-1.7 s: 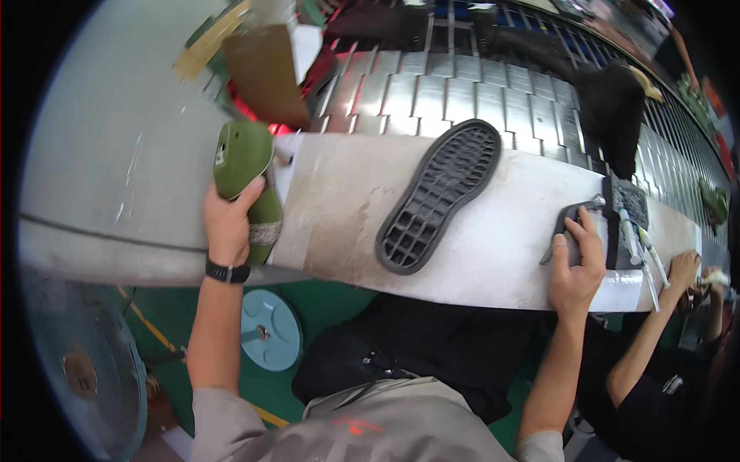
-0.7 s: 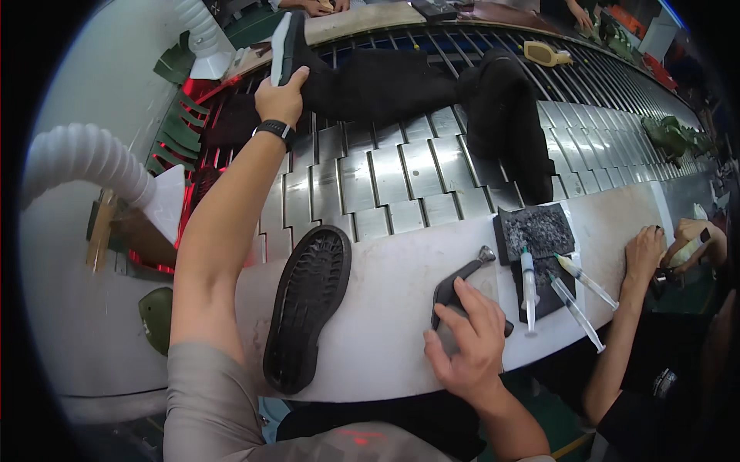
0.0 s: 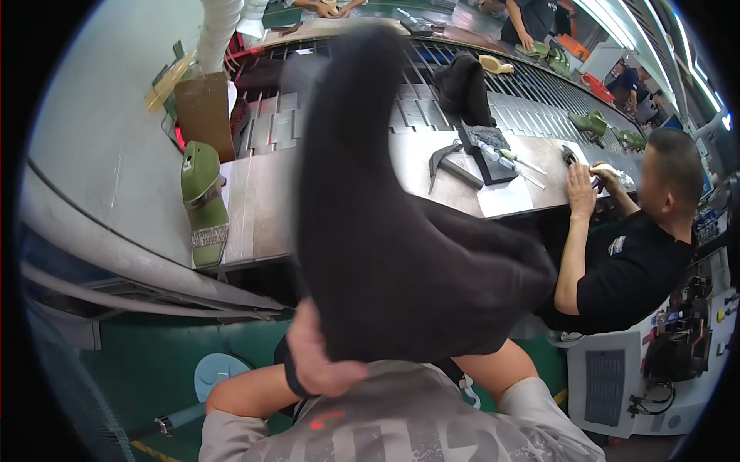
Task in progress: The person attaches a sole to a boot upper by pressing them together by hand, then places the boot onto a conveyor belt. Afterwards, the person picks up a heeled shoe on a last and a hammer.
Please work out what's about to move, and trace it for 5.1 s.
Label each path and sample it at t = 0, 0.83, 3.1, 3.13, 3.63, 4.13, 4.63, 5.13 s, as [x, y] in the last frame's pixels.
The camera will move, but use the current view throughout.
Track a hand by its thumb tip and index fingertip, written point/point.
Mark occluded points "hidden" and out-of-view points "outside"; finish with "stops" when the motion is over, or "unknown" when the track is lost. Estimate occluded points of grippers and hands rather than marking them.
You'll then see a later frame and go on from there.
tall black suede boot upper: [387, 248] [437, 307] [390, 339] [391, 339] [390, 340] [392, 333] [440, 239] [347, 158]
black rubber sole: [342, 173] [342, 173] [341, 253] [342, 253] [344, 255] [348, 252] [439, 120] [386, 125]
left hand: [369, 360]/[337, 261] [425, 287]/[413, 219] [305, 201]/[333, 228] [306, 201]/[334, 228] [309, 202]/[337, 230] [328, 206]/[340, 227] [294, 143]/[307, 119] [358, 163]/[319, 112]
right hand: [398, 247]/[359, 248] [454, 269]/[420, 273] [392, 307]/[370, 305] [392, 308]/[370, 306] [394, 307]/[370, 305] [389, 298]/[366, 299] [431, 220]/[396, 213] [358, 199]/[366, 176]

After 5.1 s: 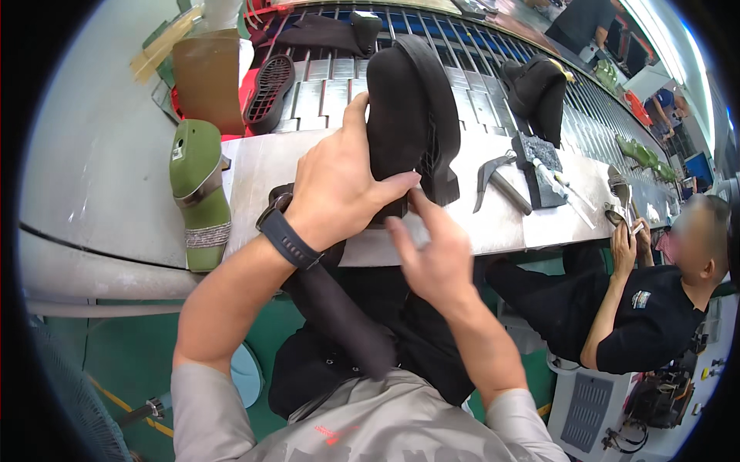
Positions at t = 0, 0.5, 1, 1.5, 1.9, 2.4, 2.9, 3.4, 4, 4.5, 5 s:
tall black suede boot upper: [387, 156] [403, 147] [400, 142] [401, 138] [380, 138] [375, 132] [363, 172] [358, 178] [357, 181] [364, 185] [326, 198]
black rubber sole: [442, 121] [452, 114] [449, 120] [436, 128] [415, 122] [407, 122] [393, 121] [387, 124] [386, 124] [393, 121] [418, 173]
left hand: [408, 174]/[362, 94] [411, 180]/[375, 95] [409, 179]/[368, 94] [409, 176]/[368, 95] [395, 152]/[364, 93] [384, 151]/[354, 96] [382, 146]/[349, 104] [367, 144]/[352, 104] [366, 147]/[348, 105] [373, 151]/[346, 98] [377, 221]/[390, 169]
right hand: [398, 215]/[412, 186] [437, 96]/[449, 49] [443, 86]/[437, 50] [432, 86]/[411, 42] [398, 89]/[396, 33] [394, 93]/[391, 39] [374, 101]/[374, 46] [374, 112]/[382, 78] [378, 102]/[391, 91] [378, 87]/[408, 92] [480, 231]/[450, 227]

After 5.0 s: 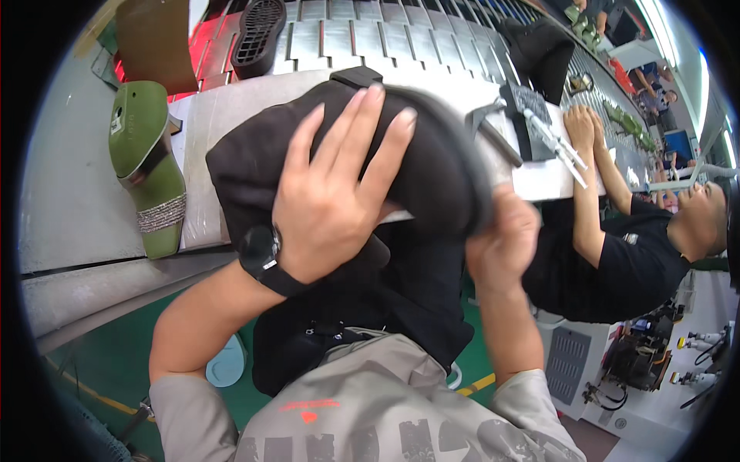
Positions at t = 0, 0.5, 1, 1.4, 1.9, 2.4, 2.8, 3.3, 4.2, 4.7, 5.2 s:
tall black suede boot upper: [312, 156] [316, 196] [309, 207] [309, 209] [302, 211] [303, 220] [301, 216] [299, 213] [307, 225] [312, 205] [305, 205]
black rubber sole: [437, 121] [413, 178] [423, 176] [412, 178] [415, 179] [407, 172] [405, 171] [402, 164] [415, 176] [419, 172] [407, 178]
left hand: [380, 181]/[407, 115] [364, 207]/[379, 166] [374, 203]/[394, 159] [365, 209]/[375, 167] [397, 213]/[387, 164] [378, 207]/[379, 164] [375, 205]/[382, 165] [366, 201]/[377, 169] [377, 198]/[380, 168] [376, 200]/[389, 163] [374, 207]/[379, 176]
right hand: [511, 195]/[471, 188] [407, 258]/[436, 253] [425, 248]/[411, 241] [410, 218]/[415, 243] [410, 252]/[413, 253] [426, 244]/[428, 255] [406, 251]/[439, 260] [402, 268]/[441, 264] [439, 268]/[456, 267] [458, 208]/[413, 202] [415, 230]/[451, 248]

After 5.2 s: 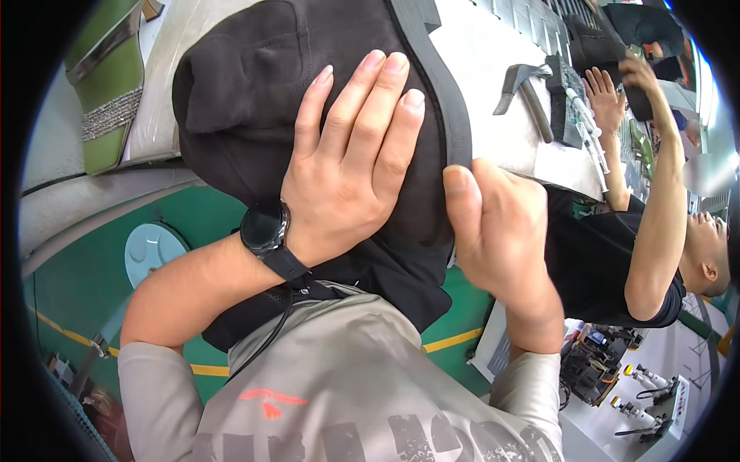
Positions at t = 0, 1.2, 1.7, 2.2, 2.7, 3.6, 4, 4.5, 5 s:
tall black suede boot upper: [301, 104] [304, 86] [306, 106] [425, 32] [421, 29] [397, 21] [450, 40] [598, 100] [550, 315]
black rubber sole: [449, 104] [434, 81] [415, 101] [546, 67] [541, 71] [541, 55] [568, 64] [640, 135] [610, 275]
left hand: [392, 129]/[418, 87] [389, 114]/[409, 68] [341, 31]/[330, 11] [542, 63]/outside [571, 103]/outside outside [498, 41]/outside [515, 169]/outside [486, 360]/[589, 287]
right hand: [439, 171]/[475, 206] [427, 115]/[475, 145] [373, 216]/[438, 135] unknown

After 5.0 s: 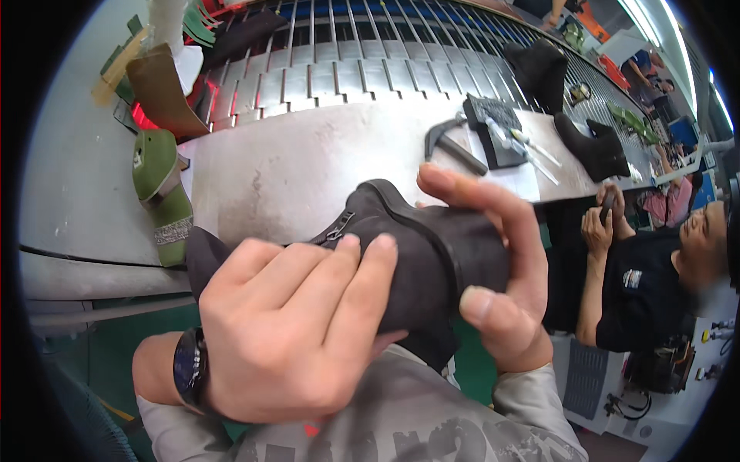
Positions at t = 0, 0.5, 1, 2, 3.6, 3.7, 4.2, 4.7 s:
tall black suede boot upper: [370, 266] [365, 320] [361, 300] [283, 194] [286, 199] [286, 200] [293, 199] [285, 187]
black rubber sole: [428, 231] [427, 287] [424, 273] [348, 210] [344, 205] [347, 205] [350, 206] [344, 187]
left hand: [382, 323]/[370, 238] [374, 340]/[381, 318] [401, 337]/[406, 327] [351, 267]/[303, 210] [343, 258]/[307, 211] [341, 260]/[306, 214] [345, 262]/[307, 213] [345, 233]/[310, 184]
right hand: [469, 291]/[452, 185] [453, 342]/[460, 320] [467, 355]/[467, 335] [364, 221]/[336, 196] [367, 205]/[333, 174] [371, 200]/[340, 165] [363, 190]/[357, 184] [366, 202]/[350, 131]

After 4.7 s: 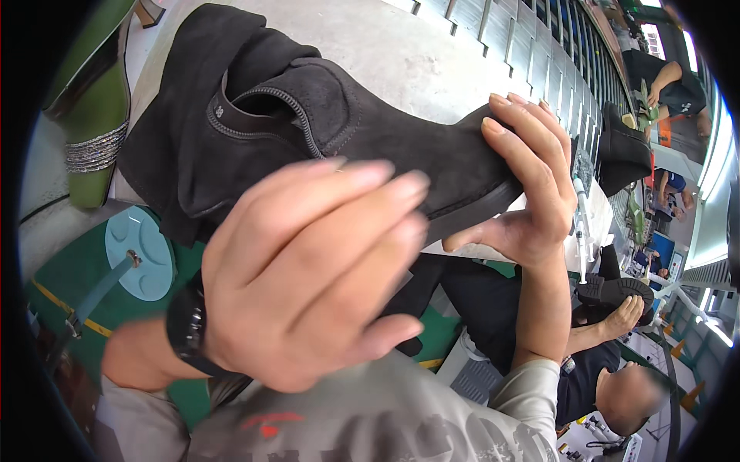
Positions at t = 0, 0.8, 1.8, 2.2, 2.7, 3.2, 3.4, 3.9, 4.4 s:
tall black suede boot upper: [318, 150] [325, 162] [344, 148] [296, 157] [325, 181] [336, 197] [345, 171] [317, 190] [315, 225]
black rubber sole: [437, 225] [442, 217] [442, 203] [397, 197] [408, 236] [428, 250] [436, 225] [459, 260] [460, 307]
left hand: [419, 328]/[399, 214] [409, 232]/[435, 121] [394, 230]/[422, 115] [268, 250]/[285, 210] [467, 83]/[425, 74] [459, 105]/[417, 106] [422, 67]/[410, 45] [376, 262]/[472, 233] [398, 314]/[447, 294]
right hand: [434, 232]/[482, 118] [604, 207]/[517, 97] [507, 41]/[479, 82] [520, 44]/[475, 66] [502, 211]/[481, 201] [532, 100]/[458, 96] [512, 35]/[475, 36] [534, 254]/[472, 180] [522, 282]/[492, 217]

